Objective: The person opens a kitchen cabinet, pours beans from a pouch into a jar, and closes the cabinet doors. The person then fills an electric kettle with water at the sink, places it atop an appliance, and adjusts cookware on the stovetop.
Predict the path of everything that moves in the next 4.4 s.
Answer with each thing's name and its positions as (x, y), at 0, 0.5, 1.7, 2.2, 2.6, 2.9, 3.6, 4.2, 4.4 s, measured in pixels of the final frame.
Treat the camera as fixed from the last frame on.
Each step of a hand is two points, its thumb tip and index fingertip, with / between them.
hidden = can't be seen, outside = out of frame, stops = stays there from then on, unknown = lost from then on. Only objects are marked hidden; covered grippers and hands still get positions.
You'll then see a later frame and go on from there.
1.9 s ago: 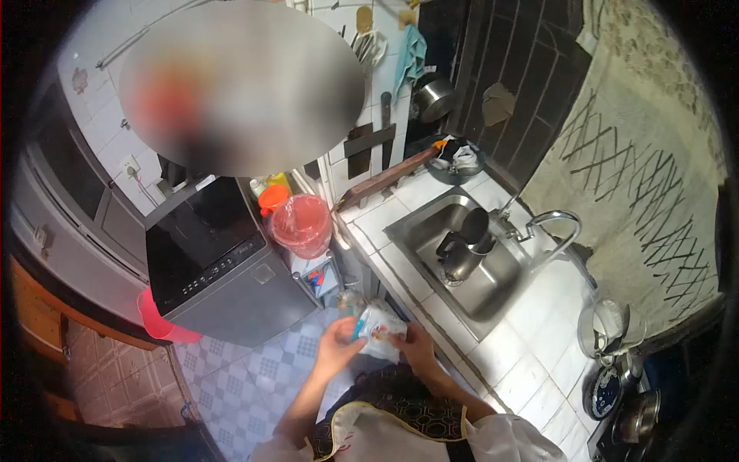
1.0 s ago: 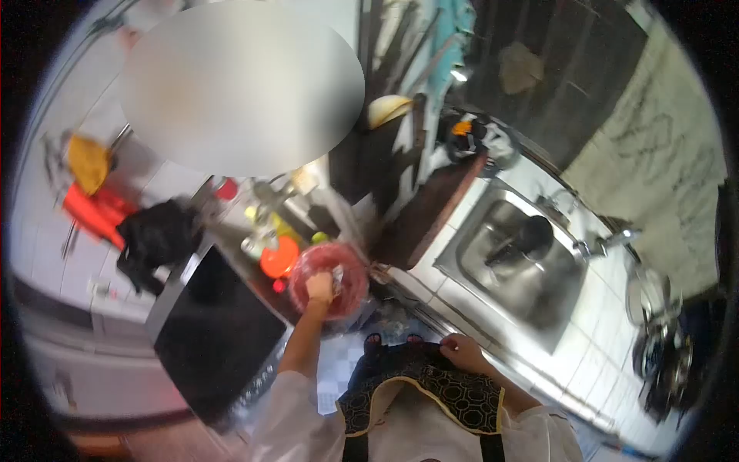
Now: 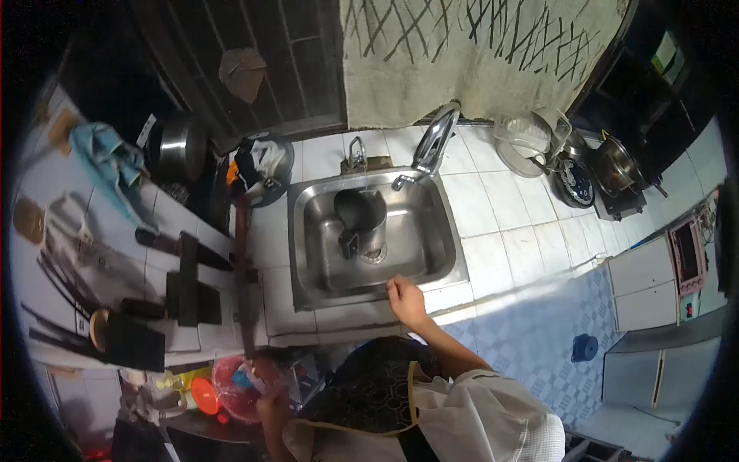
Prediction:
steel electric kettle with black lid: (363, 224) (363, 224) (363, 224) (366, 225) (358, 231) (358, 234) (534, 382) (655, 355) (668, 340)
left hand: (288, 392)/(287, 387) (360, 301)/(355, 294) (356, 265)/(344, 255) (352, 258)/(347, 256) (353, 265)/(339, 261) (351, 290)/(341, 273) (458, 391)/(455, 383) (619, 359)/(620, 355) (644, 341)/(645, 339)
right hand: (390, 283)/(392, 288) (411, 185)/(410, 185) (355, 159)/(365, 163) (385, 182)/(371, 193) (388, 196)/(368, 210) (408, 182)/(369, 200) outside/(591, 408) (667, 377)/(675, 346) (681, 352)/(682, 333)

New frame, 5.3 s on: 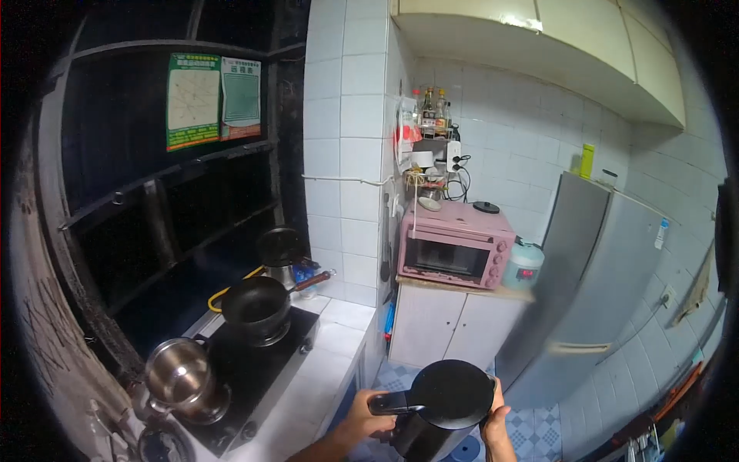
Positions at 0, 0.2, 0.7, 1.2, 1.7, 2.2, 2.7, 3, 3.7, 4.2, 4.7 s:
steel electric kettle with black lid: (443, 410) (468, 346) (487, 215) (496, 167) (496, 177) (494, 183) stops
left hand: (393, 417)/(394, 412) (430, 348)/(430, 341) (458, 209)/(460, 205) (479, 149)/(478, 149) (482, 160)/(481, 160) (479, 166)/(479, 166) (476, 167)/(475, 166) (477, 169)/(476, 168) (476, 209)/(470, 199) (474, 210)/(468, 201) (474, 188)/(473, 188)
right hand: (511, 406)/(479, 379) (499, 356)/(502, 310) (499, 209)/(505, 190) (506, 148)/(507, 148) (503, 160)/(506, 159) (501, 165)/(503, 164) (499, 166)/(501, 164) (500, 167)/(502, 165) (500, 168)/(502, 166) (499, 169)/(501, 166) (506, 173)/(507, 174)

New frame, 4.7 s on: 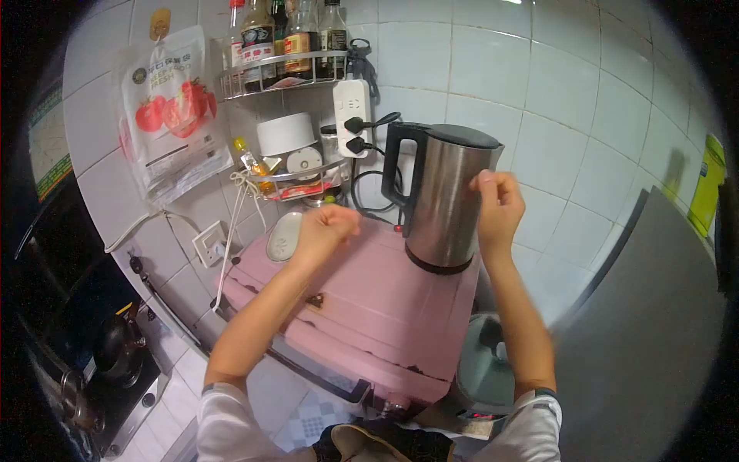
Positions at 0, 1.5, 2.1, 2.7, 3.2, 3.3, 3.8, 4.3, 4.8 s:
left hand: (358, 221)/(359, 218) (369, 256)/(365, 254) (368, 254)/(362, 255) (369, 257)/(364, 256) (367, 254)/(363, 256) (367, 253)/(363, 255) (369, 254)/(363, 255) (349, 246)/(343, 253) (347, 244)/(339, 243)
right hand: (481, 177)/(489, 179) (360, 247)/(370, 259) (359, 247)/(367, 258) (357, 248)/(366, 256) (357, 247)/(366, 258) (357, 247)/(367, 257) (357, 247)/(365, 256) (372, 239)/(379, 248) (382, 246)/(391, 253)

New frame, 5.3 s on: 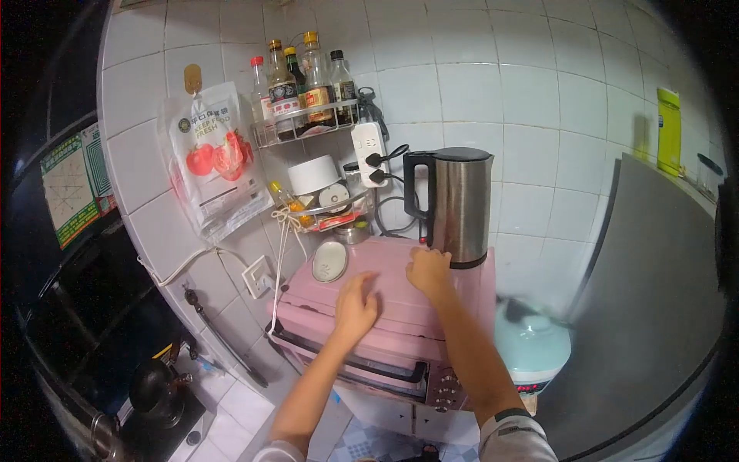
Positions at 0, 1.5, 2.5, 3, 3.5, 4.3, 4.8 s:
left hand: (373, 295)/(374, 276) (334, 344)/(327, 328) (302, 337)/(292, 333) (299, 332)/(294, 331) (264, 414)/(258, 413) (335, 349)/(326, 327) (366, 368)/(366, 346)

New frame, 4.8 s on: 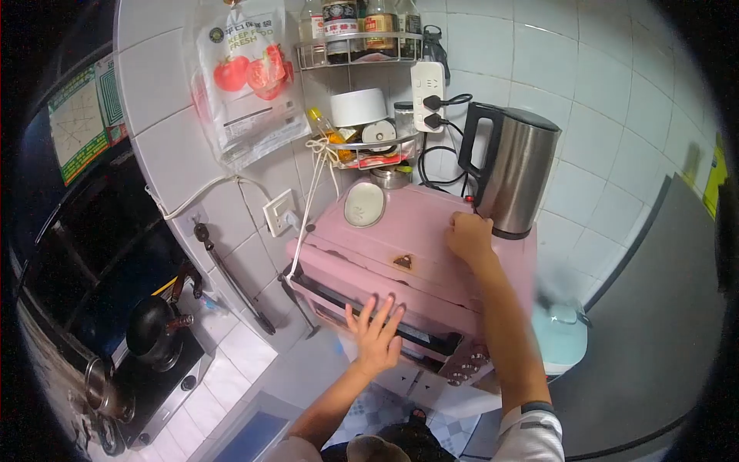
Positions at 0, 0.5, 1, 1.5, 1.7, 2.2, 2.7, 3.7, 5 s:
left hand: (397, 334)/(401, 308) (397, 335)/(399, 311) (396, 353)/(390, 327) (355, 457)/(347, 443) outside/(348, 455) outside outside outside unknown
right hand: (452, 229)/(455, 226) (451, 232)/(453, 230) (421, 398)/(434, 379) outside/(414, 461) (428, 457)/(426, 454) (438, 448)/(439, 445) outside (211, 461)/outside unknown

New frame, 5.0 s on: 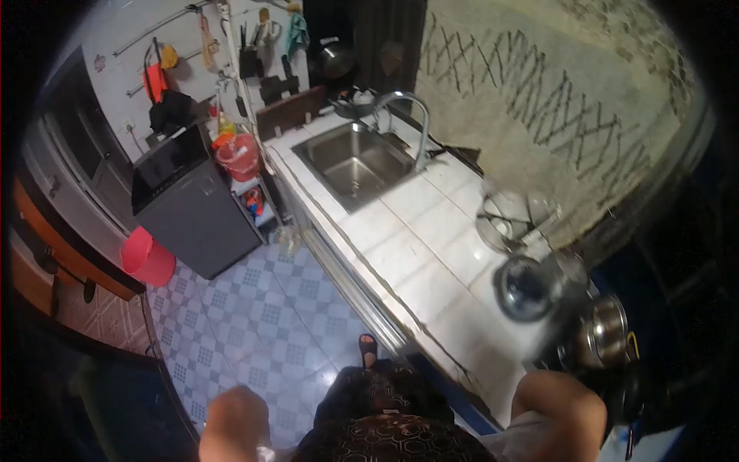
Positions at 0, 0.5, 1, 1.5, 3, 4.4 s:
left hand: outside (277, 256)/(283, 247) (267, 179)/(276, 172) (242, 181)/(251, 174) (342, 341)/(344, 346) (557, 425)/(556, 421)
right hand: outside (338, 226)/(333, 223) (302, 216)/(308, 214) (282, 196)/(292, 197) (353, 414)/(355, 417) outside

